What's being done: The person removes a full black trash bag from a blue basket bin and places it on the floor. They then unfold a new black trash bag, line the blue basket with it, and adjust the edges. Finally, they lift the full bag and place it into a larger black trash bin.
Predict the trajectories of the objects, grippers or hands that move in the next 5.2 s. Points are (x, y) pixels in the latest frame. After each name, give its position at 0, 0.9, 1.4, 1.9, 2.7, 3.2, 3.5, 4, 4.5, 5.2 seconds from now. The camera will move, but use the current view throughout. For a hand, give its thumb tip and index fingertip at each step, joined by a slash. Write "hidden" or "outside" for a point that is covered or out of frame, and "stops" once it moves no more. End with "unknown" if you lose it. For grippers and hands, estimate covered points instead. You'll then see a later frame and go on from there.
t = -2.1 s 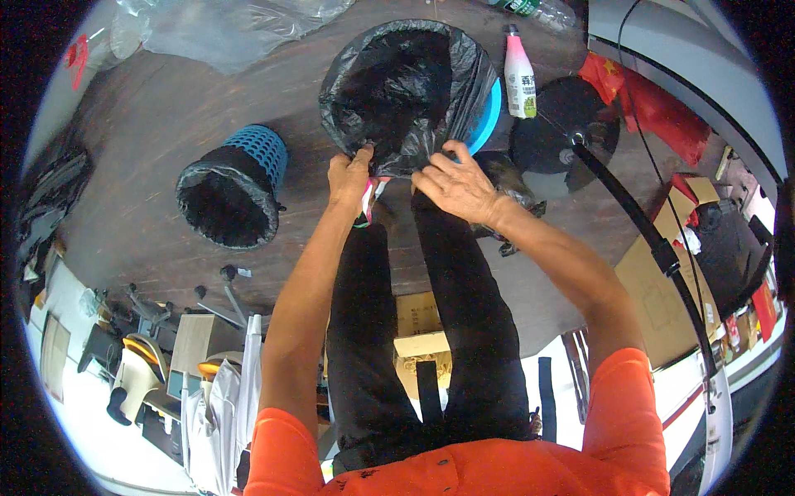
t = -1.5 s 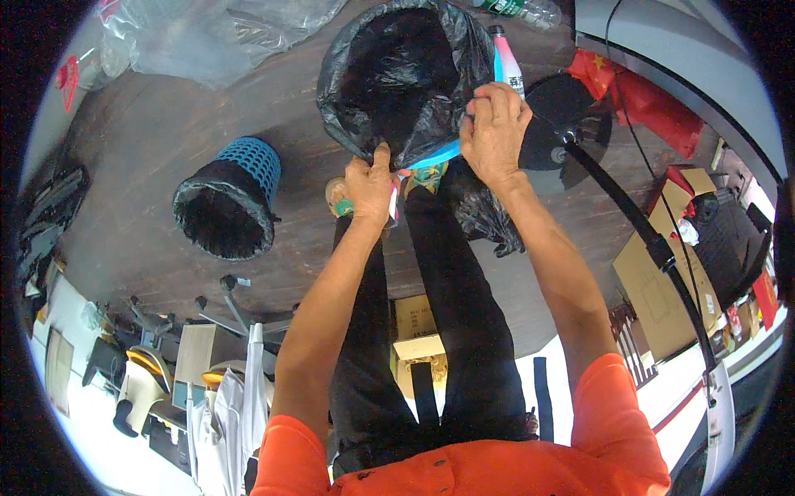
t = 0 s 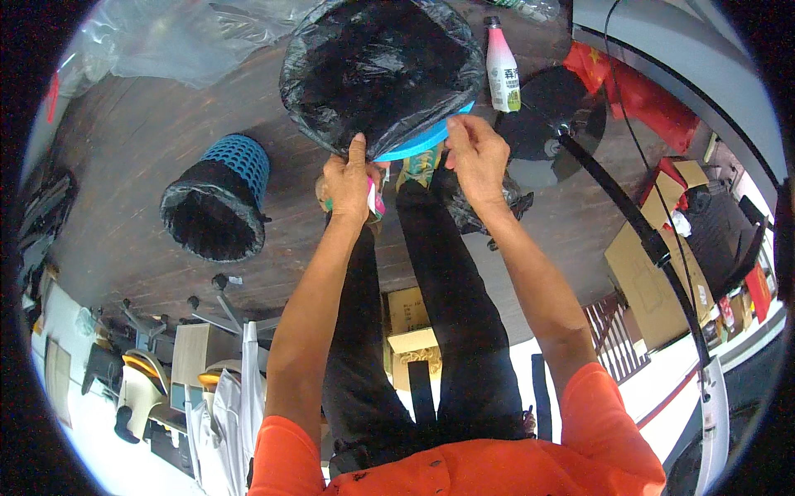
black bin liner: (380, 74) (414, 88) (386, 87) (393, 87) (374, 71) (369, 71) (367, 71) (371, 82) (406, 85) (397, 76)
large blue basket bin: (385, 83) (414, 93) (385, 92) (393, 90) (369, 75) (362, 76) (360, 76) (377, 90) (404, 86) (395, 78)
colorful pink wrapper: (374, 198) (393, 202) (385, 202) (368, 203) (346, 198) (345, 190) (342, 188) (337, 198) hidden hidden
left hand: (359, 136)/(366, 158) (373, 145)/(379, 164) (375, 147)/(365, 165) (374, 154)/(365, 175) (346, 149)/(335, 149) (346, 130)/(328, 140) (342, 130)/(330, 132) (334, 148)/(329, 150) (323, 131)/(306, 124) (329, 109)/(315, 98)
right hand: (452, 124)/(454, 127) (454, 153)/(456, 163) (451, 149)/(453, 156) (456, 140)/(470, 141) (435, 135)/(440, 136) (468, 97)/(462, 95) (447, 98)/(441, 89) (382, 96)/(366, 88) (388, 75)/(378, 63) (341, 76)/(339, 71)

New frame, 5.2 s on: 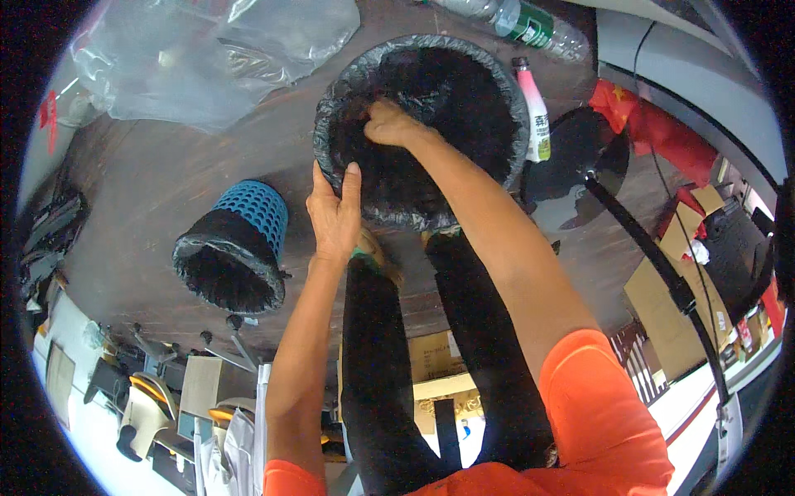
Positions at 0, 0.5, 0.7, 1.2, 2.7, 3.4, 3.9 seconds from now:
small blue basket with black liner: (234, 247) (234, 247) (234, 247) (232, 250) (215, 269) (199, 298) (315, 364)
full black trash bag: (510, 254) (510, 254) (510, 254) (510, 254) (499, 243) (502, 250) (561, 312)
colorful pink wrapper: hidden (339, 235) (358, 330) (302, 301) (272, 365) (272, 399) (273, 468)
left hand: (355, 168)/(339, 153) (328, 229)/(322, 216) (310, 282)/(337, 280) (264, 287)/(276, 279) (224, 333)/(238, 343) (216, 372)/(231, 384) (274, 446)/(253, 449)
right hand: (364, 125)/(361, 119) (510, 159)/(499, 147) (570, 177)/(571, 165) (563, 203)/(563, 194) (498, 271)/(531, 244) (520, 278)/(521, 275) (507, 369)/(503, 344)

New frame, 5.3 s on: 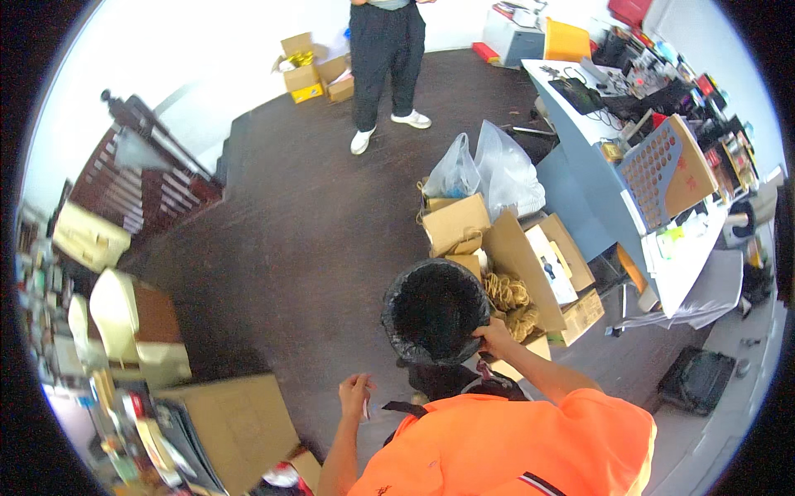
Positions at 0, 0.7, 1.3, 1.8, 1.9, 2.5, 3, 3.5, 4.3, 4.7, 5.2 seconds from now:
small blue basket with black liner: (436, 311) (385, 167) (380, 86) (420, 44) (432, 43) (511, 44) (553, 49) (594, 46) (628, 80) (641, 110) (653, 120)
colorful pink wrapper: (366, 407) (298, 217) (314, 93) (326, 62) (339, 51) (439, 6) (527, 9) (576, 28) (614, 44) (629, 61) (635, 69)
left hand: (364, 378)/(369, 380) (317, 193)/(320, 198) (324, 82)/(326, 86) (343, 55)/(344, 58) (356, 45)/(357, 48) (452, 8)/(452, 11) (543, 11)/(543, 14) (583, 28)/(583, 29) (619, 48)/(619, 49) (632, 66)/(631, 67) (636, 71)/(636, 72)
right hand: (471, 334)/(472, 327) (409, 181)/(411, 179) (392, 92)/(396, 92) (424, 47)/(428, 48) (433, 45)/(436, 47) (497, 41)/(500, 49) (546, 46)/(547, 54) (588, 44)/(588, 48) (624, 78)/(624, 83) (636, 106)/(635, 111) (641, 110)/(638, 111)

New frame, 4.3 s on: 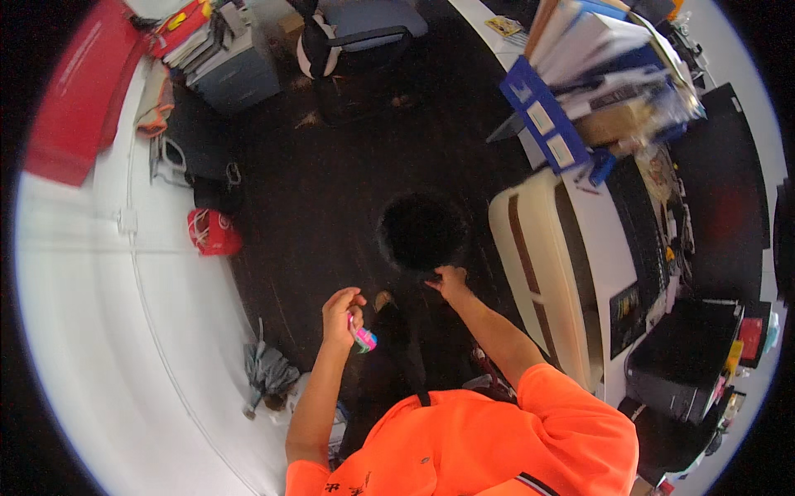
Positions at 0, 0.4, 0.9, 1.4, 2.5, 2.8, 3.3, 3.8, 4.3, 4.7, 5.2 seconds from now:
small blue basket with black liner: (422, 232) (446, 168) (463, 135) (463, 135) hidden hidden hidden hidden hidden hidden hidden
colorful pink wrapper: (361, 336) (368, 217) (368, 167) (388, 105) (509, 403) (549, 424) (538, 493) outside outside outside outside
left hand: (351, 291)/(357, 291) (365, 189)/(371, 193) (367, 159)/(373, 163) (405, 83)/(408, 88) (511, 404)/(510, 406) (551, 429)/(549, 429) outside outside outside outside outside
right hand: (435, 268)/(444, 265) (445, 190)/(455, 196) (448, 168)/(445, 175) (382, 102)/(381, 111) (506, 410)/(509, 412) (544, 434)/(543, 432) (537, 492)/(535, 491) outside outside outside outside

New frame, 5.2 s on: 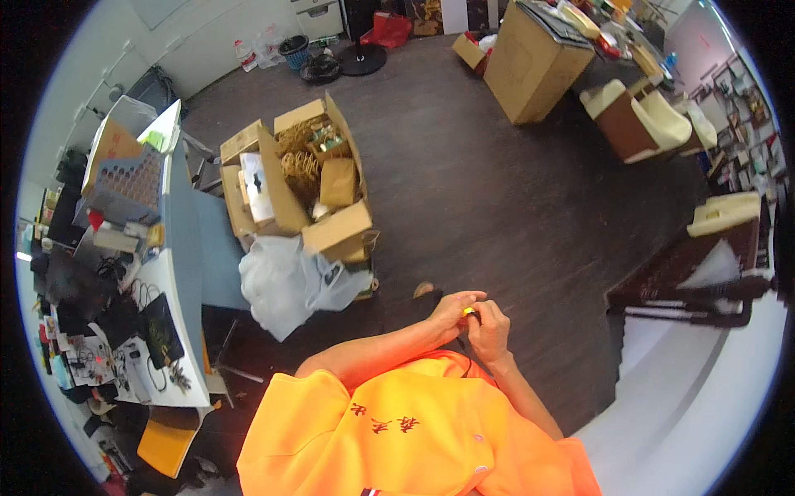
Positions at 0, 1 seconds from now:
left hand: (474, 297)/(484, 296) (346, 67)/(359, 69)
right hand: (473, 312)/(475, 308) (389, 40)/(388, 43)

